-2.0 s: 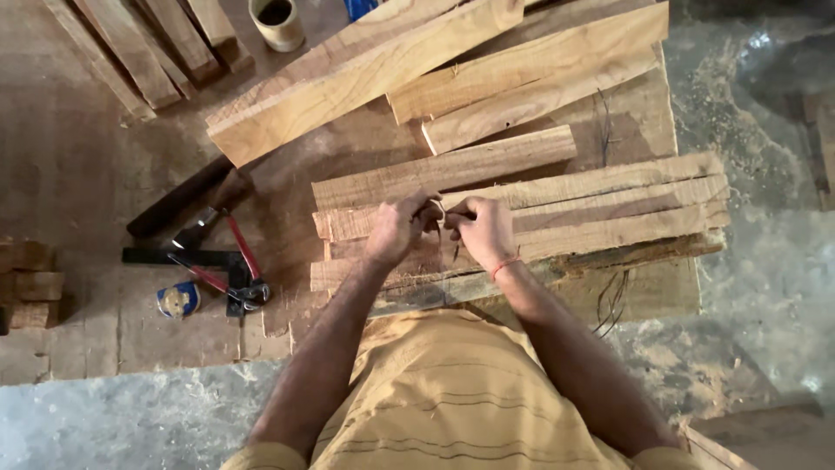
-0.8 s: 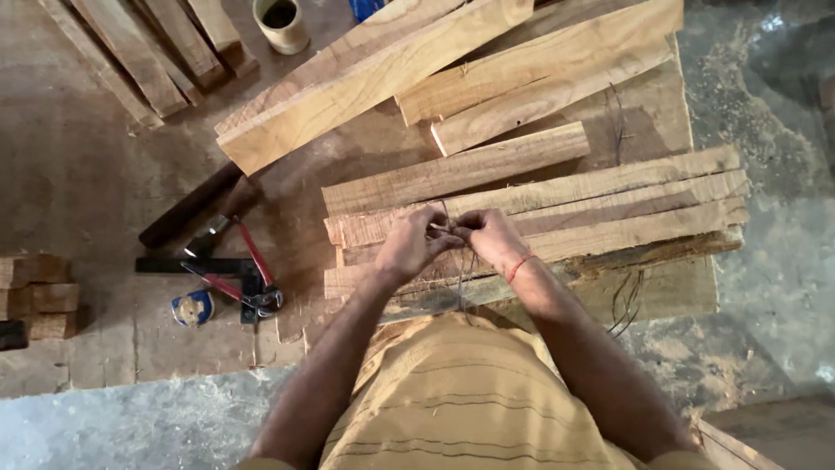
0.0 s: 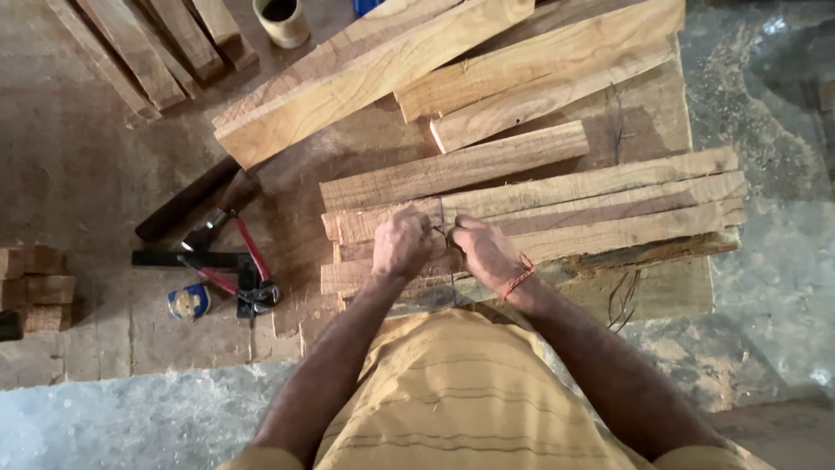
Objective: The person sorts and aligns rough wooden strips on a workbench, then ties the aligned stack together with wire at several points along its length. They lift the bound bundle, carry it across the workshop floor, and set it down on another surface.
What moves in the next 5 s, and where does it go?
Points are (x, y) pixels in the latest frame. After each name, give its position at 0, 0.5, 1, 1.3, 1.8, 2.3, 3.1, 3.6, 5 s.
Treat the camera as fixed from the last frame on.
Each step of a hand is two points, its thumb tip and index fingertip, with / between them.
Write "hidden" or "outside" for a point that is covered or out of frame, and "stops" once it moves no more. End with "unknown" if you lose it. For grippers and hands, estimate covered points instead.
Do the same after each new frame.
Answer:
thin purple tie wire: (445, 232) (449, 235) (454, 241) (456, 240) (459, 243) (462, 250) (457, 244) (456, 234) (466, 238)
left hand: (428, 230)/(426, 232) (449, 221)/(446, 216) (441, 233)/(449, 219) (445, 226)/(444, 226) (453, 222)/(450, 222) (460, 248)/(458, 232) (445, 223)/(444, 214) (451, 234)/(441, 206) (456, 224)/(457, 217)
right hand: (460, 247)/(452, 244) (457, 249)/(447, 239) (464, 247)/(455, 240) (465, 252)/(464, 242) (467, 242)/(463, 239) (473, 259)/(465, 244) (483, 255)/(458, 230) (477, 244)/(466, 236) (471, 224)/(470, 229)

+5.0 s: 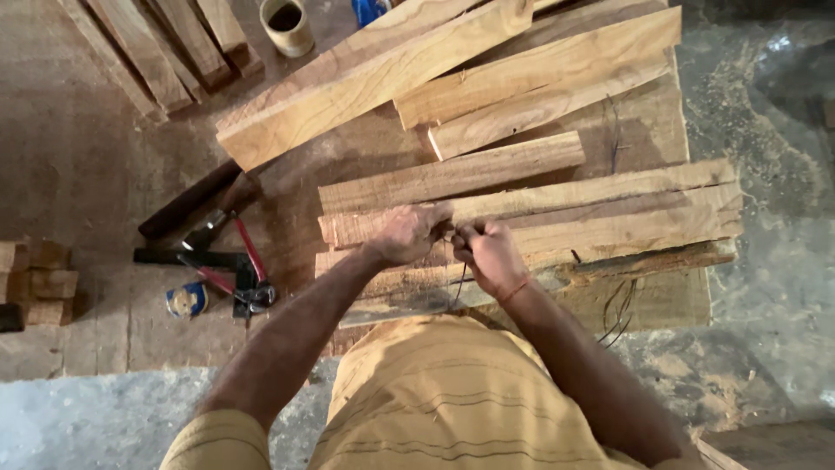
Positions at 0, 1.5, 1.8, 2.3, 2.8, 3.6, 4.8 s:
thin purple tie wire: (455, 242) (446, 245) (454, 246) (466, 240) (470, 233) (464, 222) (461, 228)
left hand: (446, 227)/(446, 221) (440, 226)/(437, 214) (448, 233)/(448, 229) (455, 225)/(451, 230) (469, 228)/(465, 232) (465, 223)/(454, 228) (463, 233)/(448, 227)
right hand: (462, 229)/(460, 233) (457, 253)/(443, 250) (457, 245)/(457, 244) (471, 246)/(462, 245) (475, 238)/(477, 240) (469, 219)/(463, 220) (462, 220)/(457, 227)

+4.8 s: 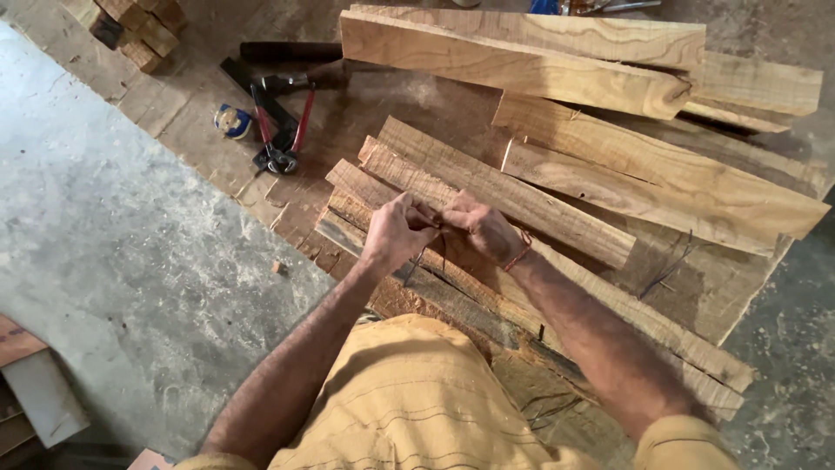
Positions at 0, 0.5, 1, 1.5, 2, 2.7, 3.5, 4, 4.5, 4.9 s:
left hand: (433, 230)/(425, 216) (429, 230)/(425, 222) (429, 221)/(436, 207) (426, 224)/(426, 216) (427, 236)/(419, 216) (421, 229)/(421, 219) (430, 218)/(430, 227) (427, 227)/(424, 228) (418, 209)/(423, 217) (434, 215)/(438, 212)
right hand: (446, 223)/(439, 225) (433, 227)/(433, 223) (428, 233)/(430, 225) (426, 231)/(432, 225) (432, 227)/(432, 220) (453, 218)/(446, 214) (451, 217)/(453, 218) (475, 211)/(465, 220) (437, 190)/(433, 195) (436, 197)/(431, 200)

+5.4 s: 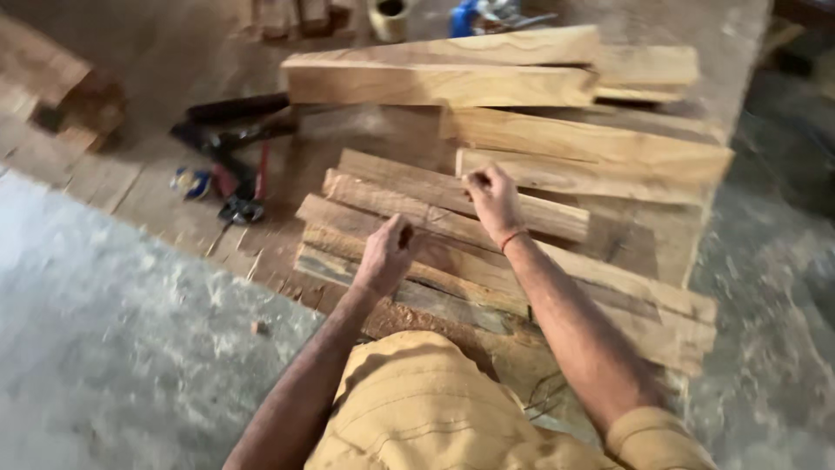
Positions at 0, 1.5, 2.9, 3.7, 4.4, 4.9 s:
thin purple tie wire: (424, 222) (402, 230) stops
thin purple tie wire: (548, 389) (648, 433) (630, 392) (663, 336) (671, 354) (650, 335)
left hand: (428, 234)/(410, 234) (617, 276)/(620, 251) (641, 228)/(641, 242) (639, 288)/(645, 288) (643, 283)/(633, 251) (611, 252)/(620, 258)
right hand: (462, 174)/(463, 180) (598, 425)/(587, 429) (575, 426)/(565, 422) (611, 354)/(606, 357) (627, 324)/(635, 323) (627, 322)/(633, 318)

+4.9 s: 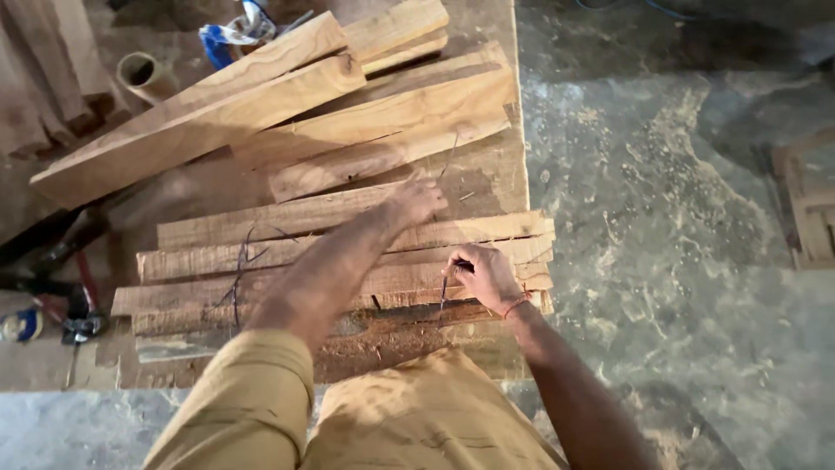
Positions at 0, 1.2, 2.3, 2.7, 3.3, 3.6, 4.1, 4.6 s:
thin purple tie wire: (445, 278) (443, 281) (460, 279) (451, 267) (444, 265) (458, 266) (447, 276) (434, 282)
left hand: (429, 208)/(443, 209) (425, 216)/(424, 215) (438, 260)/(445, 265) (449, 268)/(459, 274) (436, 295)/(434, 279) (447, 277)/(458, 268) (443, 264)/(459, 271) (452, 265)/(450, 255)
right hand: (452, 268)/(453, 263) (446, 265)/(450, 262) (469, 270)/(474, 269) (453, 253)/(456, 251) (472, 239)/(469, 240) (461, 276)/(458, 270) (451, 286)/(450, 287) (434, 287)/(432, 283)

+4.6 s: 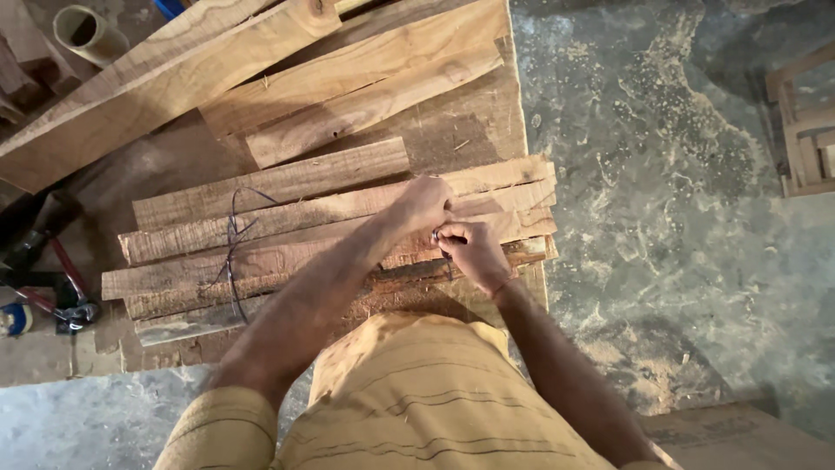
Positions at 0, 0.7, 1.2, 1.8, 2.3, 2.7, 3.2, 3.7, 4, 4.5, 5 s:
thin purple tie wire: (437, 235) (447, 225) (446, 224) (445, 213) (451, 214) (452, 218) (454, 216) (458, 220) (449, 209) stops
left hand: (454, 216)/(451, 206) (434, 225)/(440, 226) (435, 213)/(437, 217) (436, 215)/(436, 218) (451, 225)/(444, 205) (456, 208)/(451, 211) (442, 227)/(437, 225) (458, 214)/(459, 208) (444, 205)/(431, 185) (438, 213)/(436, 197) (443, 211)/(432, 189)
right hand: (438, 240)/(436, 236) (456, 240)/(452, 236) (477, 226)/(472, 227) (462, 210)/(460, 212) (466, 241)/(453, 226) (471, 246)/(455, 220) (468, 246)/(458, 225) (484, 231)/(472, 229) (482, 194)/(475, 196) (473, 192)/(468, 195) (456, 243)/(458, 225)

